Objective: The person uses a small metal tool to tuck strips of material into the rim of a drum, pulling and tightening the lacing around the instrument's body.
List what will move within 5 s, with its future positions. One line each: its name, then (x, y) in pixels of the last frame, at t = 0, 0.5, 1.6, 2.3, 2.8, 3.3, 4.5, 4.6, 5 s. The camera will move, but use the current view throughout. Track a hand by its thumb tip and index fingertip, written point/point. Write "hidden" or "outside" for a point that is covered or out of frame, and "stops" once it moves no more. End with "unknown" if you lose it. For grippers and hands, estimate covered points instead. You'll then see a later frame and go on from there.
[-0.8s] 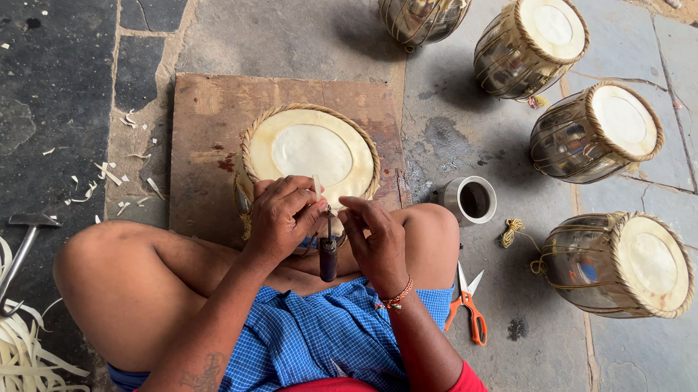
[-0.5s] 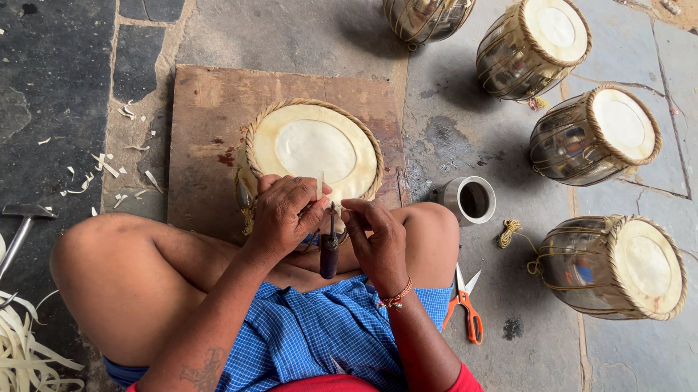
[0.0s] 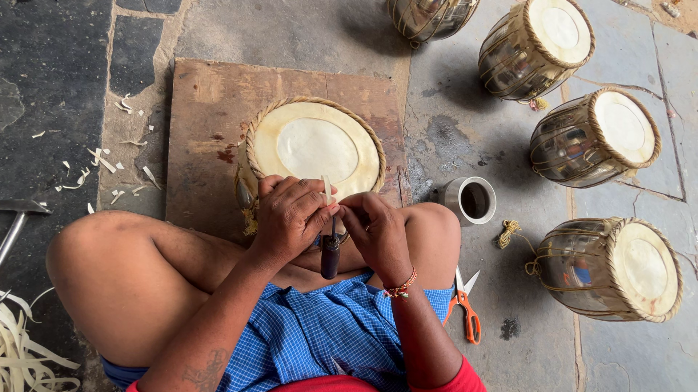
metal drum with cream skin and braided rim: (313, 169) (317, 168) (313, 161) (312, 162) (304, 155) (300, 145) (298, 146) (302, 148) (303, 151)
metal awl with dark wooden handle: (330, 249) (330, 249) (375, 222) (347, 241) (416, 228) (355, 197) (341, 203) (342, 198) (341, 207)
cream hide lacing strip: (328, 194) (347, 217) (336, 203) (331, 217) (354, 192) (354, 192) hidden hidden (340, 201)
left hand: (338, 205)/(329, 205) (342, 209)/(337, 207) (331, 194)/(333, 185) (332, 193)/(330, 177) (324, 158)/(320, 141) (310, 129)/(306, 116) (326, 138)/(307, 127) (330, 137)/(311, 125) (336, 139)/(319, 129)
right hand: (340, 211)/(346, 207) (365, 227)/(371, 223) (353, 230)/(360, 225) (342, 248)/(352, 243) (395, 231)/(398, 202) (357, 218)/(361, 187) (354, 204)/(344, 183) (353, 200)/(346, 177) (351, 198)/(343, 179)

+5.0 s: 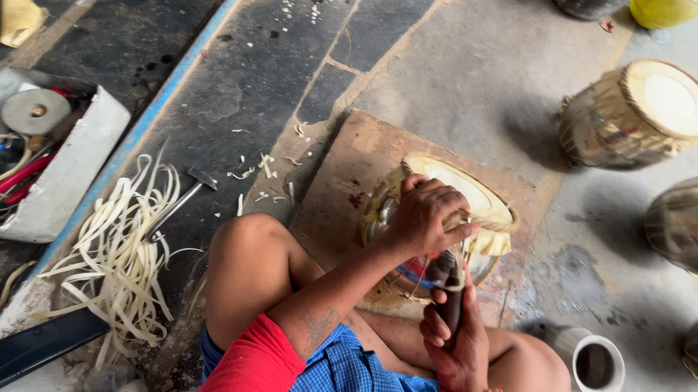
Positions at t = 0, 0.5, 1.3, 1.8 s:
metal drum with cream skin and braided rim: (438, 225) (452, 236) (455, 236) (446, 237)
metal awl with dark wooden handle: (453, 292) (457, 284) (445, 325) (445, 325)
left hand: (477, 228)/(461, 210) (476, 251)/(467, 237) (461, 278)/(456, 262) (454, 273)/(458, 265)
right hand: (468, 288)/(461, 263) (445, 300)/(468, 276) (470, 307)/(465, 294) (461, 295)/(459, 289)

